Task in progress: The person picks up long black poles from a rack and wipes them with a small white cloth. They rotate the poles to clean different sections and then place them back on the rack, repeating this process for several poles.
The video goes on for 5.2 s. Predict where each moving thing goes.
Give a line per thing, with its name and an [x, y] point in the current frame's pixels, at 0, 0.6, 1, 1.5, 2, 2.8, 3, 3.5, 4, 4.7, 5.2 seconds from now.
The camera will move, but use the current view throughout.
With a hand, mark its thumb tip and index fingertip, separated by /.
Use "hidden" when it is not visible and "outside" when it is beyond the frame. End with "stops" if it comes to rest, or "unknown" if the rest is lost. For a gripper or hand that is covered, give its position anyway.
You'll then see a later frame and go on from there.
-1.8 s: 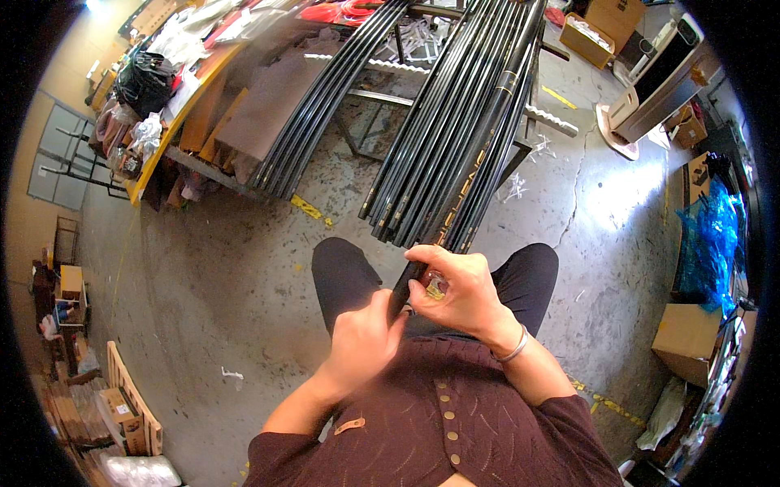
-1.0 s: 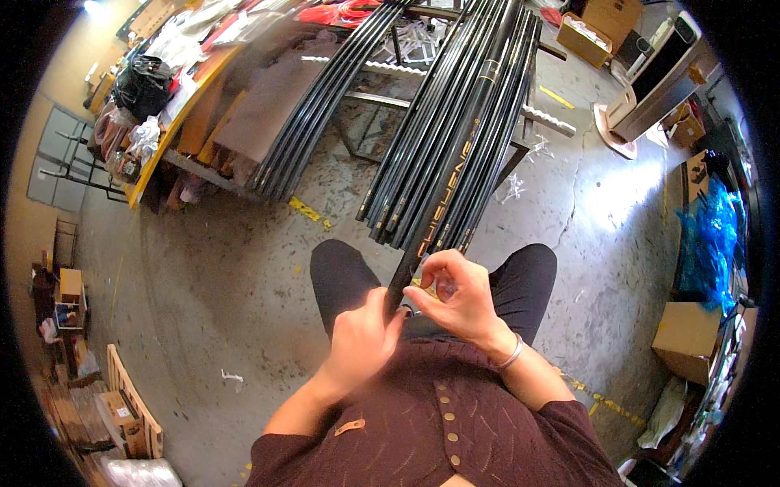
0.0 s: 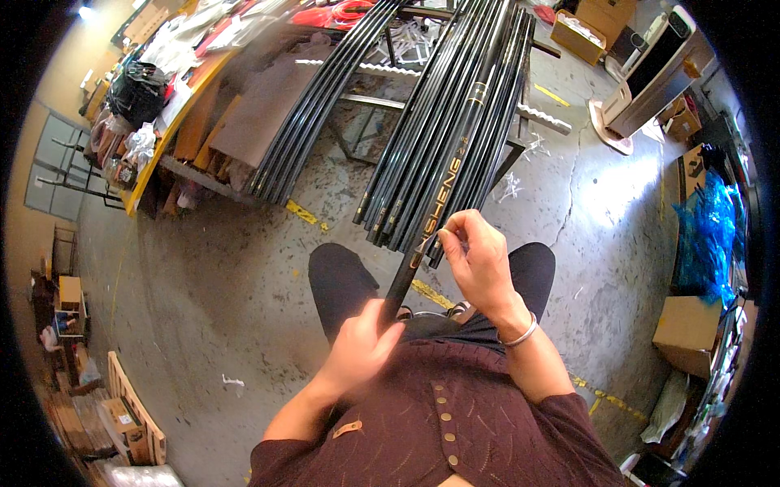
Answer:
black pole with gold lettering: [455, 168] [459, 182] [459, 189] [459, 196] [462, 202] [440, 201] [427, 197] [446, 189] [452, 191] [462, 188] [471, 179]
strip of clear plastic film: [433, 239] [459, 208] [469, 199] [481, 188] [492, 182] [540, 186] [501, 167] [489, 284] [451, 300] [458, 294] [439, 333]
left hand: [398, 327]/[388, 312] [398, 339]/[389, 327] [397, 345]/[388, 334] [392, 349]/[383, 340] [391, 352]/[383, 343] [384, 350]/[378, 343] [380, 348]/[376, 341] [387, 345]/[383, 337] [391, 350]/[388, 341] [396, 350]/[394, 340] [400, 337]/[390, 319]
right hand: [444, 236]/[455, 230] [468, 202]/[478, 200] [482, 188]/[491, 187] [502, 169]/[509, 173] [518, 160]/[518, 165] [562, 152]/[561, 154] [539, 177]/[548, 180] [471, 188]/[462, 210] [414, 227]/[424, 218] [427, 218]/[441, 212] [399, 274]/[412, 249]

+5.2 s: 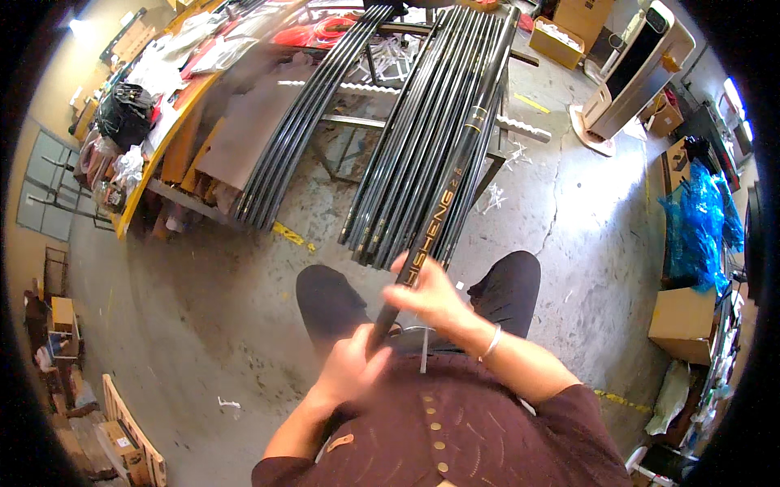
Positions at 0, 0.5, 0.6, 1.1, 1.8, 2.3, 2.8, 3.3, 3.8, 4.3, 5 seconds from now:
black pole with gold lettering: [447, 195] [445, 204] [439, 200] [472, 216] [551, 151] [420, 90] [395, 69] [410, 79] [398, 92] [396, 102] [396, 102]
strip of clear plastic film: [425, 347] [427, 359] [445, 301] [429, 370] [508, 247] [484, 311] [484, 319] [484, 323] [487, 324] [490, 329] [497, 303]
left hand: [388, 353]/[377, 337] [384, 352]/[374, 336] [379, 355]/[369, 338] [393, 357]/[369, 310] [333, 376]/[322, 365] [337, 284]/[327, 281] [353, 182]/[343, 182] [367, 185]/[355, 184] [371, 191]/[361, 184] [303, 212]/[289, 199] [302, 206]/[295, 203]
right hand: [382, 293]/[393, 268] [377, 315]/[388, 286] [410, 233]/[424, 218] [384, 318]/[384, 308] [518, 176]/[519, 189] [487, 265]/[487, 267] [491, 283]/[492, 287] [493, 285]/[490, 286] [497, 290]/[494, 290] [504, 298]/[504, 292] [517, 284]/[510, 281]

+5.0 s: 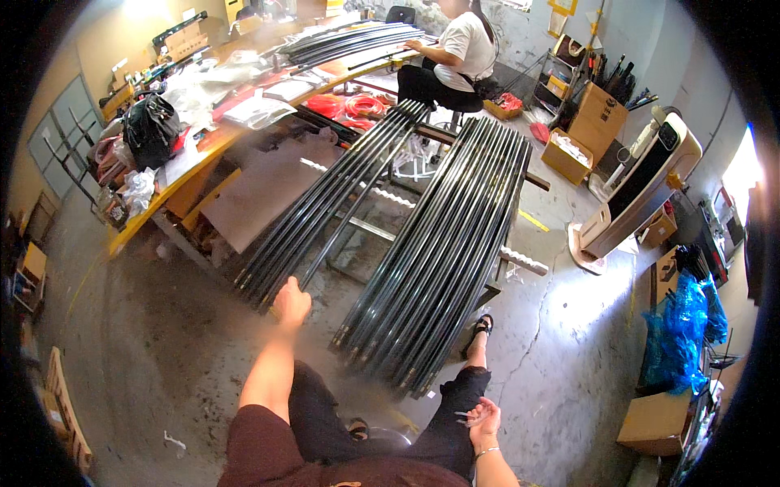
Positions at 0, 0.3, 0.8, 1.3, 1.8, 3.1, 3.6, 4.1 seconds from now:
black pole with gold lettering: [358, 201] [387, 193] [525, 252] [461, 310] [451, 324] [459, 331] [460, 340] [456, 342]
strip of clear plastic film: [468, 418] [473, 412] [440, 421] [379, 430] [404, 432] [411, 443] [400, 458] [404, 449]
left hand: [299, 294]/[293, 288] [286, 341]/[279, 334] [258, 429]/[252, 423] [346, 425]/[348, 402] [370, 447]/[368, 442] [379, 452]/[376, 448] [370, 458]/[367, 454] [365, 451]/[361, 449]
right hand: [490, 402]/[484, 399] [485, 392]/[485, 387] [498, 260]/[483, 264] [378, 367]/[376, 375] [396, 378]/[395, 369] [404, 385]/[398, 369] [388, 408]/[383, 390] [395, 398]/[393, 376]

